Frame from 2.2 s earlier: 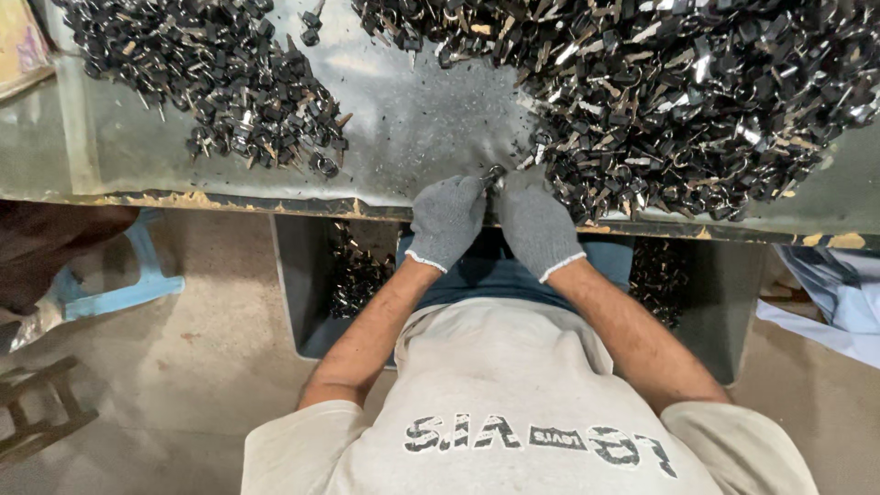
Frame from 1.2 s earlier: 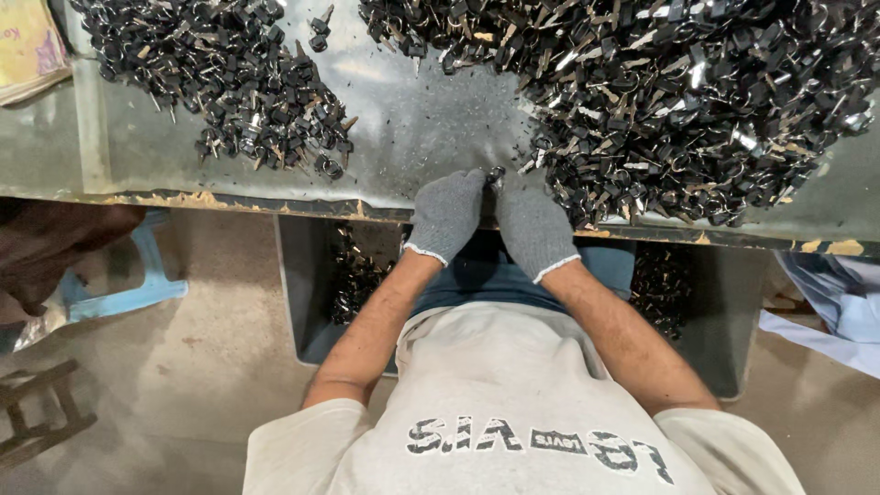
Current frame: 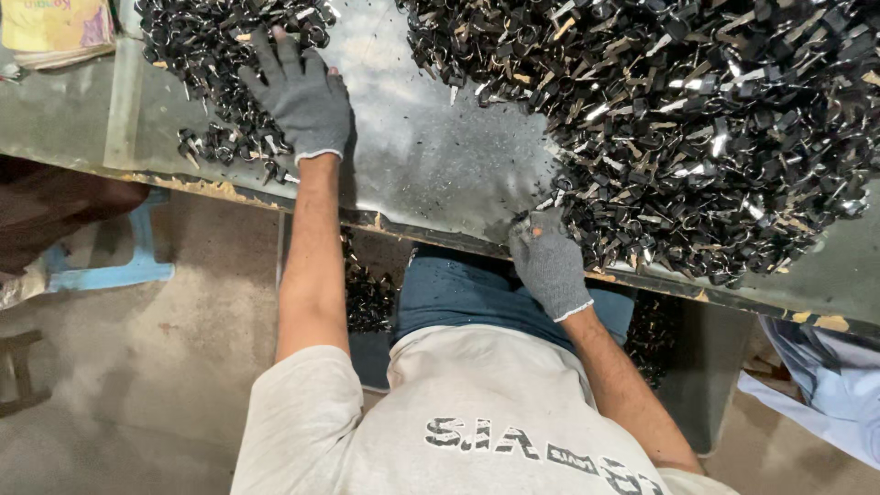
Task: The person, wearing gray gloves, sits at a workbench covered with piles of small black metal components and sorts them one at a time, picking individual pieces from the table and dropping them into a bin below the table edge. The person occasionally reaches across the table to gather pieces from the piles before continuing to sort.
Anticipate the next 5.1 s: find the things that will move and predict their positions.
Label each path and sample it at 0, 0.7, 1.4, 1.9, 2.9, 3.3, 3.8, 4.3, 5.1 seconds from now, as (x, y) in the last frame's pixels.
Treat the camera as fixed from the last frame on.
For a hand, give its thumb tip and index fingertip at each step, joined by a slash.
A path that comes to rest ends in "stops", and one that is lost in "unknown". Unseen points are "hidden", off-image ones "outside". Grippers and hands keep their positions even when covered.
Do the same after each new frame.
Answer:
small metal cutting tool: (533, 227) (520, 225) (517, 225) (522, 227) (586, 236) (536, 247) (541, 237) (537, 270) (527, 262)
small pile of black-headed keys: (234, 62) (235, 57) (236, 44) (225, 28) (241, 55) stops
bunch of black-headed keys: hidden hidden hidden hidden (534, 188) (515, 249) (499, 247) (516, 266) (509, 268)
left hand: (340, 57)/(314, 31) (311, 80)/(185, 42) (193, 16)/(115, 21) (285, 58)/(205, 21) (533, 198)/(530, 161) (507, 259)/(515, 239) (485, 255)/(489, 235) (512, 277)/(519, 256) (503, 285)/(506, 271)
right hand: (514, 239)/(524, 240) (508, 231)/(522, 231) (508, 234)/(521, 222) (511, 233)/(525, 221) (576, 245)/(589, 236) (519, 260)/(527, 224) (509, 250)/(510, 242) (517, 285)/(524, 255) (514, 279)/(522, 249)

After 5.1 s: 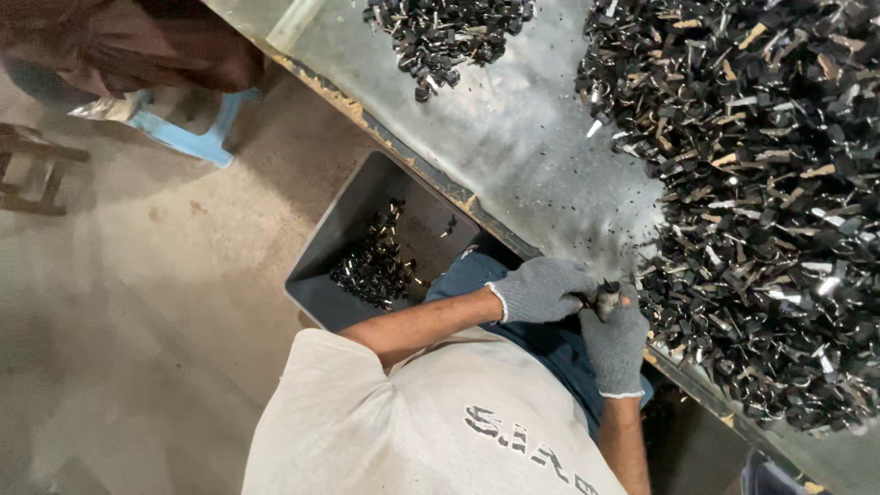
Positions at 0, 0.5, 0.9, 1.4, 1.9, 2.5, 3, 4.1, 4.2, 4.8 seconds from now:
small metal cutting tool: (606, 298) (621, 296) (625, 282) (621, 271) (630, 273) (622, 282) (623, 279) hidden hidden (625, 265)
bunch of black-headed keys: (588, 296) (599, 287) (636, 262) (632, 260) (639, 257) (632, 270) (635, 264) (642, 250) stops
left hand: (578, 307)/(585, 296) (576, 284)/(595, 278) (610, 260)/(635, 238) (608, 262)/(618, 253) (607, 261)/(625, 239) (606, 266)/(612, 257) (603, 275)/(600, 265) (610, 257)/(621, 252) (612, 255)/(628, 245) (602, 260)/(620, 248)
right hand: (586, 308)/(609, 285) (598, 298)/(623, 290) (614, 289)/(637, 281) (619, 287)/(635, 281) (618, 285)/(665, 255) (618, 299)/(640, 280) (608, 287)/(616, 288) (622, 279)/(654, 258) (620, 284)/(651, 262) (621, 282)/(631, 272)

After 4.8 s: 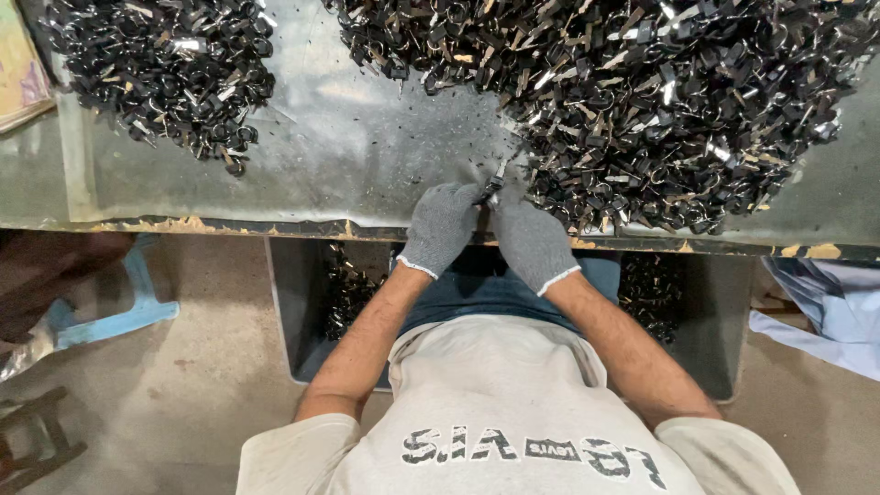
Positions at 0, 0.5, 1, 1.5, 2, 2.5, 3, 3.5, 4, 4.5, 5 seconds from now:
small metal cutting tool: (494, 201) (497, 209) (501, 218) (487, 207) (500, 223) (513, 208) (505, 203) (507, 218) (516, 214) (500, 201) (498, 201)
bunch of black-headed keys: (492, 184) (496, 182) (492, 206) (490, 193) (358, 121) hidden hidden hidden hidden hidden hidden
bunch of black-headed keys: hidden hidden hidden hidden hidden (499, 185) (497, 186) (502, 205) (508, 178) (494, 186) (498, 186)
left hand: (472, 211)/(478, 191) (470, 210)/(484, 186) (470, 214)/(468, 201) (470, 214)/(478, 191) (486, 166)/(482, 146) (493, 207)/(487, 184) (482, 210)/(485, 195) (489, 216)/(485, 199) (486, 192)/(490, 174) (481, 199)/(481, 186) (482, 206)/(484, 188)
right hand: (501, 219)/(504, 203) (485, 223)/(490, 214) (508, 238)/(517, 197) (489, 224)/(493, 213) (502, 236)/(517, 203) (515, 227)/(530, 195) (508, 224)/(518, 190) (508, 235)/(516, 215) (515, 236)/(530, 202) (498, 219)/(511, 200) (510, 217)/(514, 204)

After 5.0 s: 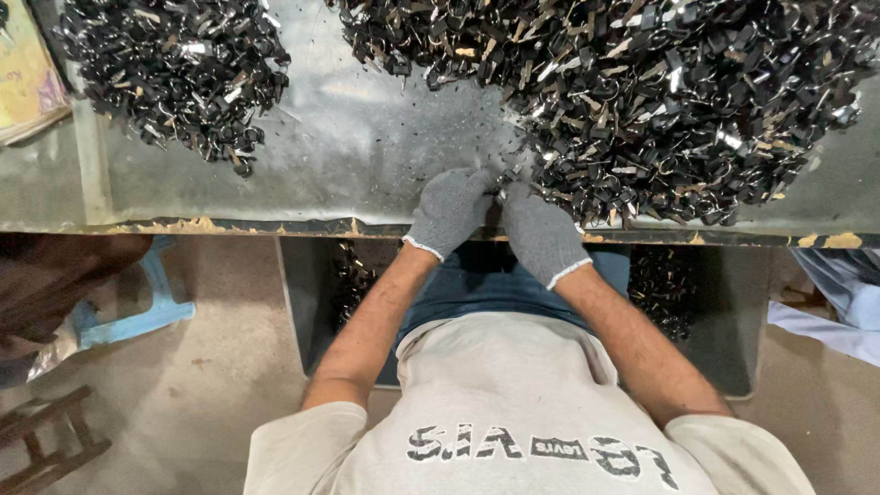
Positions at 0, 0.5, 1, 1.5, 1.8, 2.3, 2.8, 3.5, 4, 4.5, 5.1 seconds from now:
small metal cutting tool: (502, 195) (509, 196) (510, 199) (509, 187) (513, 210) (500, 215) (513, 204) (513, 201) (500, 208) (511, 217) (509, 206)
bunch of black-headed keys: (502, 180) (505, 181) (502, 177) (495, 176) (500, 201) (503, 189) (493, 185) (498, 191) (302, 127) stops
left hand: (486, 201)/(488, 182) (489, 201)/(494, 188) (476, 209)/(484, 177) (482, 205)/(479, 176) (481, 211)/(482, 194) (484, 212)/(494, 195) (483, 207)/(472, 212) (485, 203)/(485, 186) (484, 139)/(484, 126) (499, 187)/(495, 166) (482, 196)/(485, 182)
right hand: (514, 211)/(518, 197) (520, 205)/(526, 202) (510, 214)/(523, 183) (503, 210)/(510, 200) (513, 229)/(526, 211) (498, 223)/(504, 212) (512, 220)/(524, 214) (509, 218)/(522, 204) (507, 225)/(517, 186) (513, 236)/(525, 215) (506, 222)/(517, 206)

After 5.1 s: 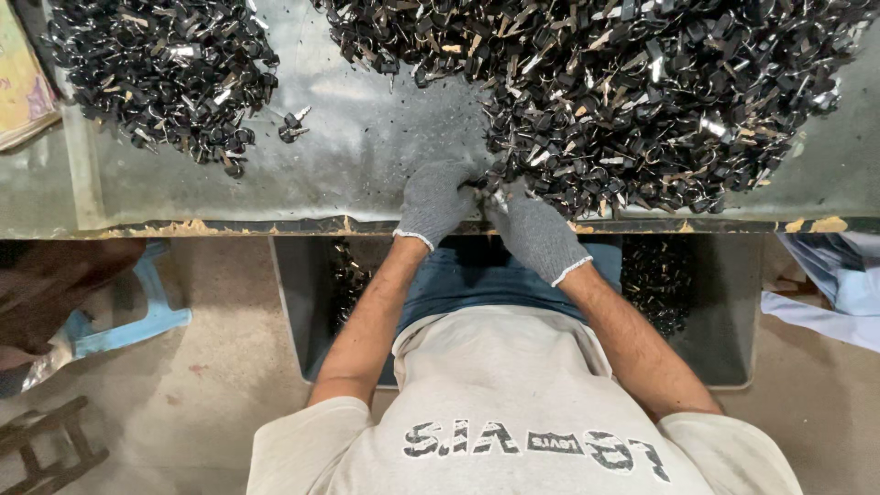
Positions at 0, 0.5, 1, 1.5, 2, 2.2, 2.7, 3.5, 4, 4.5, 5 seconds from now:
small metal cutting tool: (498, 198) (496, 197) (494, 196) (480, 198) (481, 208) (485, 208) (493, 207) (486, 217) (499, 197) (486, 198) (497, 202)
bunch of black-headed keys: (481, 183) (487, 179) (485, 179) (479, 169) (482, 174) (484, 179) (479, 202) (470, 194) (476, 187) (432, 164) (275, 144)
left hand: (471, 189)/(474, 175) (470, 196)/(477, 184) (470, 202)/(456, 162) (463, 205)/(468, 178) (463, 209)/(471, 184) (465, 205)/(474, 188) (468, 208)/(465, 199) (464, 215)/(460, 210) (459, 198)/(456, 175) (433, 173)/(422, 151) (465, 191)/(462, 177)
right hand: (496, 214)/(507, 198) (498, 213)/(500, 191) (496, 213)/(511, 186) (496, 215)/(506, 194) (497, 221)/(500, 189) (490, 220)/(496, 202) (496, 224)/(503, 203) (481, 238)/(493, 234) (495, 214)/(518, 185) (492, 214)/(504, 189) (497, 221)/(513, 178)

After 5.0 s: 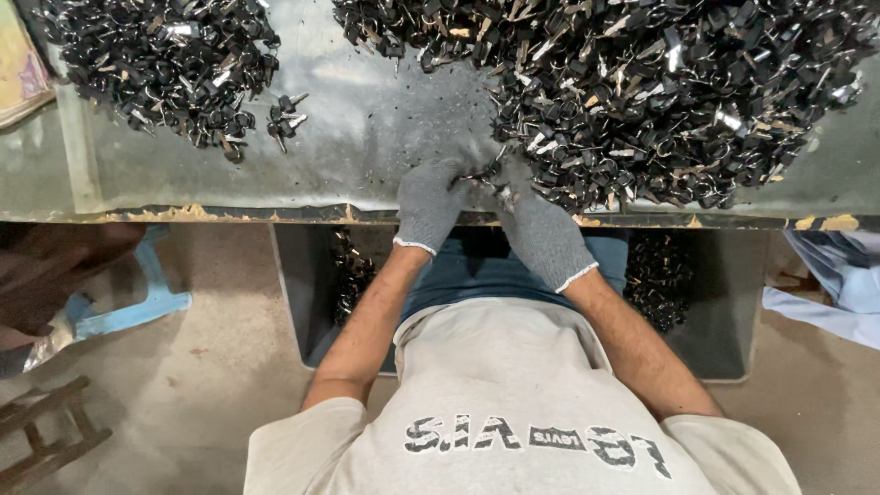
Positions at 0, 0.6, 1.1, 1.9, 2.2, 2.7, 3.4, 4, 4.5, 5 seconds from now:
small metal cutting tool: (503, 194) (487, 180) (484, 177) (484, 179) (484, 180) (480, 195) (506, 186) (494, 181) stops
left hand: (471, 182)/(468, 168) (465, 187)/(462, 176) (462, 189)/(465, 171) (460, 187)/(466, 171) (459, 191)/(462, 163) (468, 201)/(462, 190) (464, 183)/(454, 155) (463, 188)/(470, 169) (461, 189)/(465, 170) (462, 191)/(465, 174)
right hand: (503, 214)/(521, 169) (493, 196)/(502, 180) (492, 200)/(496, 186) (498, 205)/(499, 177) (481, 193)/(492, 180) (495, 208)/(500, 182) (504, 206)/(517, 180) (492, 196)/(498, 183) (493, 194)/(503, 173) (487, 190)/(497, 176)

